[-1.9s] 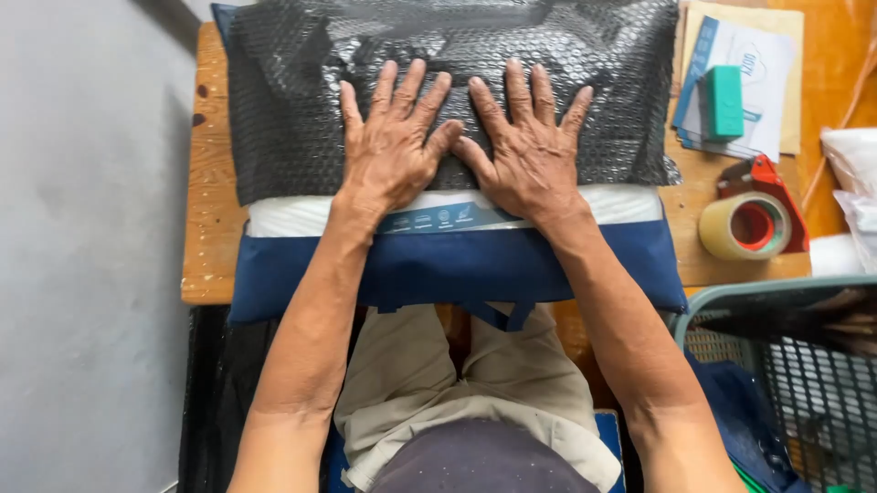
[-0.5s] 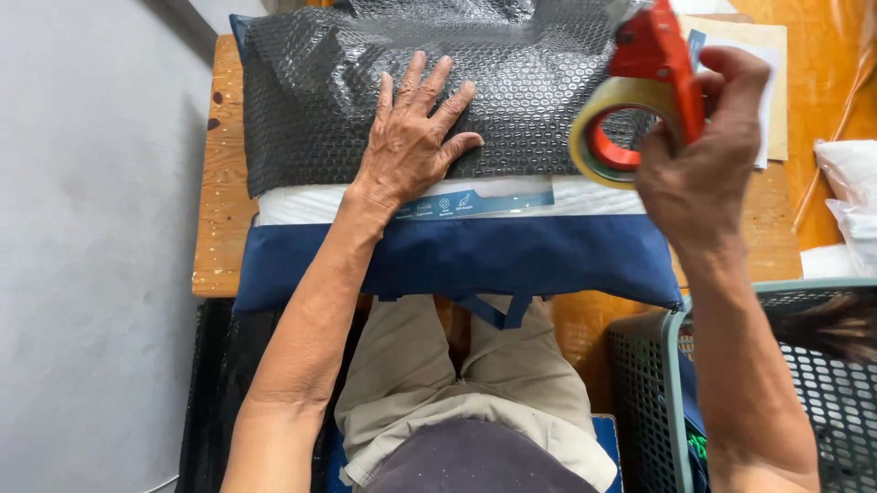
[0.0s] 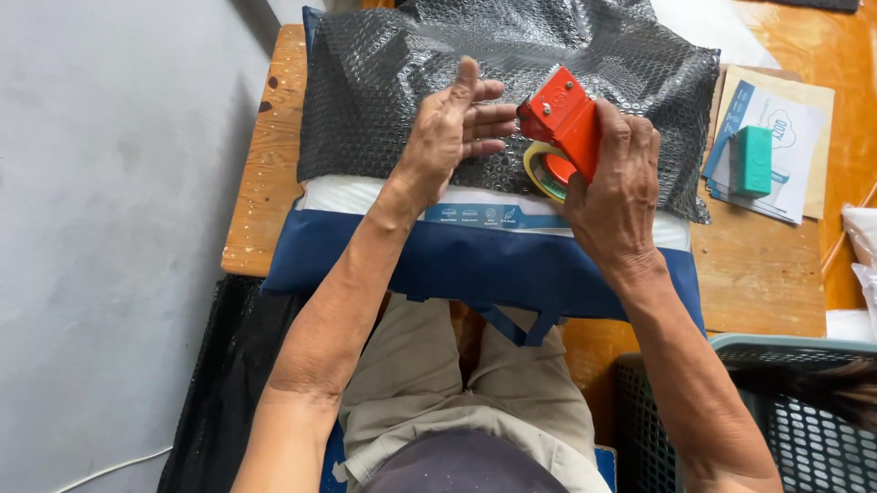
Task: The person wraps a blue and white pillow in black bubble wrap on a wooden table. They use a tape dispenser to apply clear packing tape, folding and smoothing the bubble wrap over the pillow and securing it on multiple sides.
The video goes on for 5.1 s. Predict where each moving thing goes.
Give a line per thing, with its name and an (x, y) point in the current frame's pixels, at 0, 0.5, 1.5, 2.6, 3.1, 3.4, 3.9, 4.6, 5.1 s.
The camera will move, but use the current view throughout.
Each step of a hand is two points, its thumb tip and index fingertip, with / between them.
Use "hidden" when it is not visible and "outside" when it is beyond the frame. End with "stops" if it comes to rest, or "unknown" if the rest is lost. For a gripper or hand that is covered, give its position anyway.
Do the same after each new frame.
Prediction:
red tape dispenser with tape roll: (559, 131) (545, 141) (535, 144) (517, 143) (511, 145) (512, 144) (561, 148) (519, 135) (536, 140)
clear tape strip: hidden hidden (505, 90) (461, 78) (453, 55) (466, 62) (491, 95) (531, 147) (501, 96)
left hand: (466, 71)/(506, 90) (518, 95)/(504, 91) (498, 77)/(478, 52) (440, 39)/(416, 25) (444, 21)/(418, 54) (450, 20)/(433, 33) (550, 97)/(568, 64) (580, 174)/(590, 139) (462, 1)/outside
right hand: (588, 162)/(600, 104) (578, 173)/(587, 113) (569, 180)/(578, 114) (556, 173)/(561, 106) (550, 165)/(553, 109) (521, 164)/(554, 103) (571, 155)/(564, 145) (541, 164)/(556, 122) (548, 161)/(587, 111)

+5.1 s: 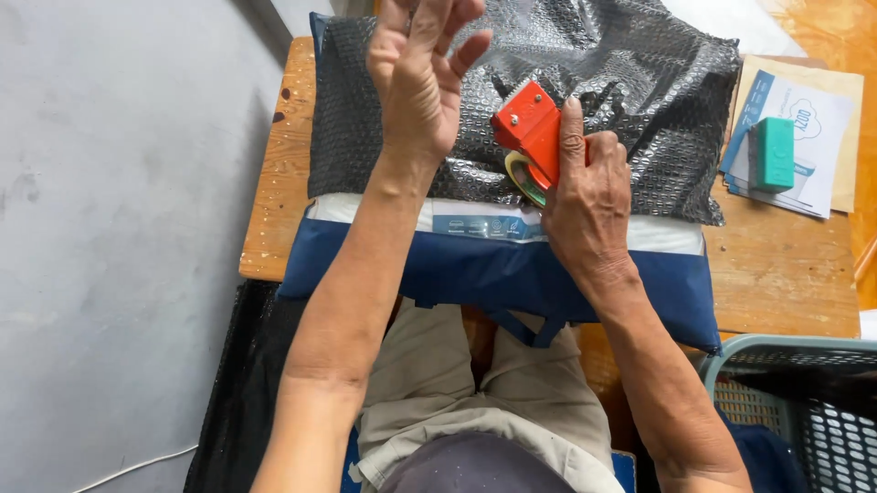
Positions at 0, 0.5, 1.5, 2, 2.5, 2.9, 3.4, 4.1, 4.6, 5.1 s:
red tape dispenser with tape roll: (530, 137) (725, 171) (797, 255) stops
black bubble wrap sheet: (521, 96) (521, 96) (521, 96) (521, 96) (521, 96) (507, 99) (508, 95) (508, 97) stops
clear tape strip: (492, 94) (475, 61) (483, 79) (412, 174) (795, 75) (767, 85) (780, 89) (798, 93) (794, 87) (843, 49)
left hand: (444, 4)/outside (417, 55)/(434, 39) (404, 68)/(442, 46) (378, 67)/(396, 28) (358, 88)/(309, 58) (326, 107)/(322, 100) (315, 114)/(315, 125) (311, 113)/(312, 127) (311, 118)/(302, 127) (515, 157)/(522, 115)
right hand: (547, 158)/(580, 105) (734, 194)/(778, 135) (511, 106)/(521, 94) (416, 212)/(409, 210) (666, 108)/(796, 69) (690, 111)/(755, 75) (732, 115)/(812, 98) (720, 108)/(791, 86) (709, 114)/(786, 89) (774, 68)/(826, 55)

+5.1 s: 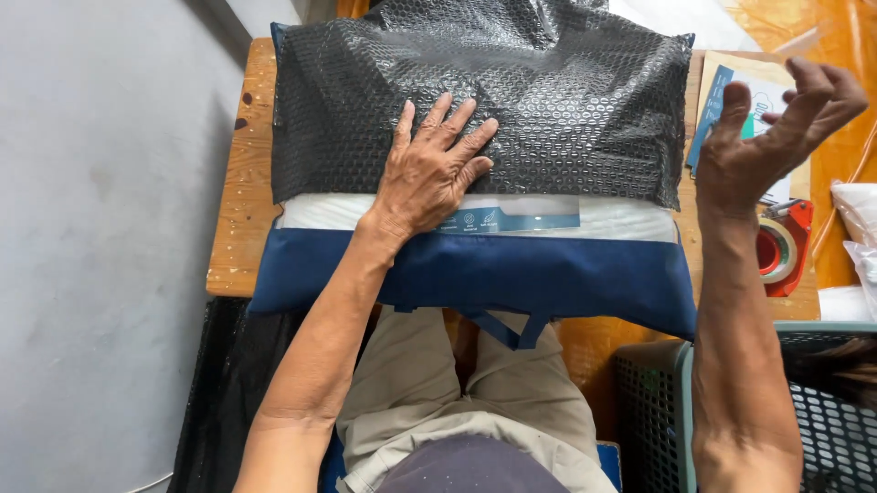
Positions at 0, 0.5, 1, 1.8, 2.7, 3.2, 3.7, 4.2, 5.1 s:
clear tape strip: (802, 52) (533, 206) (523, 220) (537, 202) (512, 178) (496, 183) stops
left hand: (489, 165)/(494, 121) (481, 163)/(490, 124) (480, 162)/(488, 122) (511, 219)/(520, 186) (476, 171)/(481, 161) (473, 174)/(480, 165) (472, 178)/(478, 165) (471, 178)/(475, 164) (457, 180)/(473, 163)
right hand: (737, 71)/(786, 58) (534, 195)/(546, 192) (519, 213)/(533, 196) (545, 196)/(569, 183) (527, 199)/(535, 194) (498, 207)/(506, 201) (498, 196)/(509, 193) (498, 208)/(503, 201) (495, 185)/(498, 175)

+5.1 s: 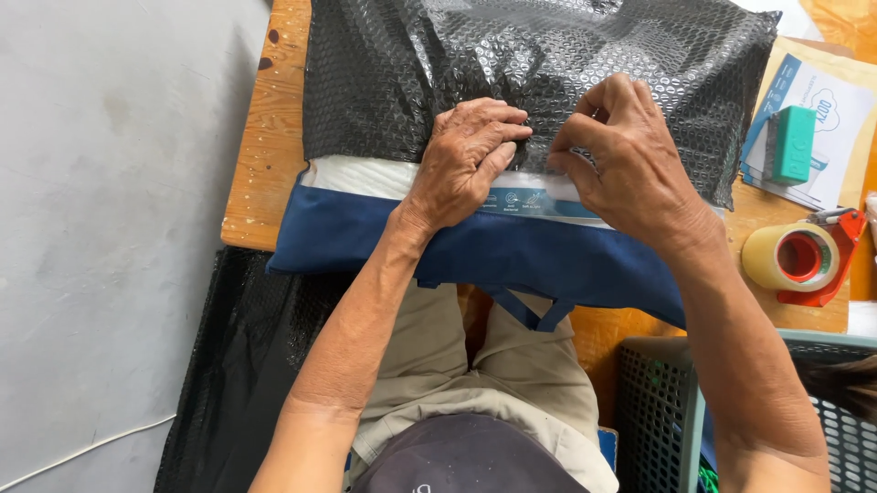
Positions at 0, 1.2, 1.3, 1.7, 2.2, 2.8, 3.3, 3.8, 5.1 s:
left hand: (511, 148)/(529, 131) (529, 172)/(528, 136) (530, 172)/(528, 135) (494, 151)/(518, 115) (523, 155)/(535, 108) (507, 143)/(522, 91) (539, 175)/(534, 101) (505, 146)/(498, 78) (526, 171)/(491, 76)
right hand: (551, 157)/(557, 147) (537, 166)/(648, 75) (567, 158)/(656, 82) (478, 244)/(504, 155) (525, 200)/(613, 119) (516, 233)/(504, 205) (557, 174)/(605, 109) (560, 174)/(609, 98) (580, 194)/(624, 123)

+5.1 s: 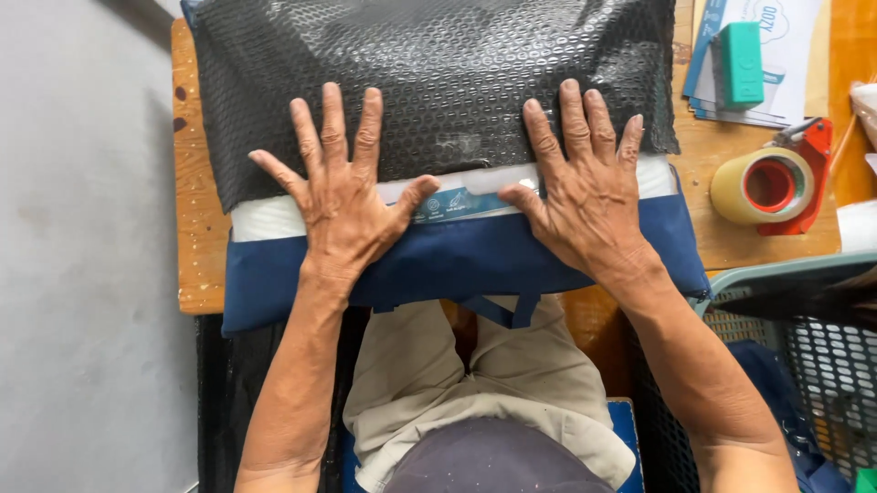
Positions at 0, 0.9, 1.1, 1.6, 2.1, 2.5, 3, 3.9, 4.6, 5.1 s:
red tape dispenser with tape roll: (776, 182) (776, 182) (771, 172) (788, 151) (683, 216) (652, 236) (624, 246) (622, 205) stops
black bubble wrap sheet: (438, 79) (437, 73) (429, 63) stops
clear tape strip: hidden hidden hidden hidden hidden hidden hidden (546, 160) (523, 152) (570, 157)
left hand: (438, 182)/(374, 92) (248, 139)/(247, 130) (208, 151)/(205, 138) (464, 197)/(448, 123) (615, 196)/(632, 173) (590, 219)/(594, 186) (563, 222)/(560, 179) (533, 127)/(511, 61) (495, 99)/(468, 17) (547, 134)/(555, 30)
right hand: (500, 192)/(530, 103) (664, 103)/(660, 92) (788, 122)/(847, 116) (815, 175)/(853, 131) (736, 232)/(732, 201) (701, 249)/(695, 226) (661, 242)/(659, 230) (685, 206)/(646, 168) (680, 207)/(647, 162) (681, 207)/(636, 150)

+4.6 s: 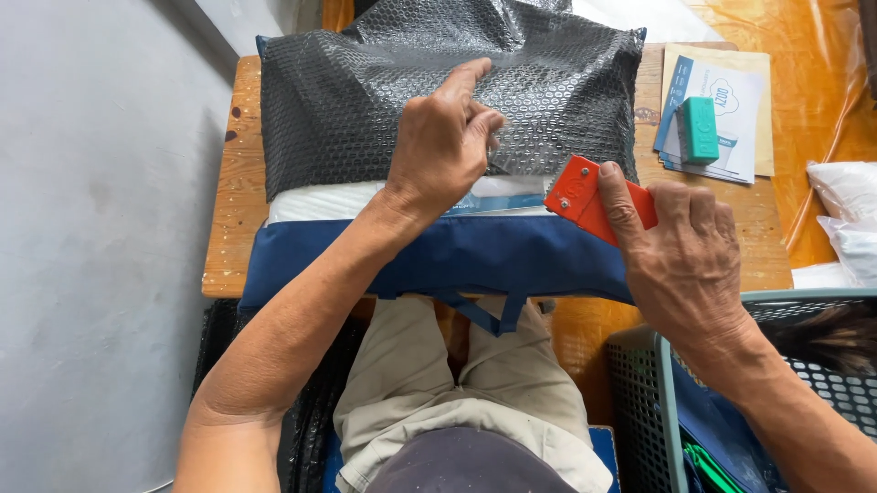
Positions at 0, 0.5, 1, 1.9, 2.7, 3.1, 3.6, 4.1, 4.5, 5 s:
red tape dispenser with tape roll: (592, 201) (591, 198) (648, 85) hidden (744, 247) stops
blue and white pillow: (455, 223) (455, 223) (455, 223) (455, 223) (462, 229) (429, 220) stops
black bubble wrap sheet: (449, 93) (449, 93) (449, 93) (449, 93) (449, 110) (425, 101) (425, 102) (421, 104) (426, 108) (431, 107)
clear tape strip: (521, 157) (554, 159) (671, 114) (566, 214) (743, 184) (631, 186) (682, 193) (629, 182) (619, 178) (613, 181)
left hand: (502, 117)/(487, 59) (539, 144)/(545, 66) (674, 164)/(688, 92) (529, 176)/(513, 134) (294, 154)/(232, 149) (251, 161)/(259, 200) (516, 157)/(526, 127) (591, 179)/(570, 179) (587, 174)/(606, 137) (601, 164)/(586, 171)
right hand: (638, 207)/(610, 167) (639, 208)/(604, 160) (684, 59)/(706, 88) (708, 183)/(699, 186) (737, 199)/(759, 188) (636, 197)/(649, 186) (679, 193)/(685, 187) (630, 190)/(638, 184) (614, 193)/(630, 169) (604, 196)/(627, 168)

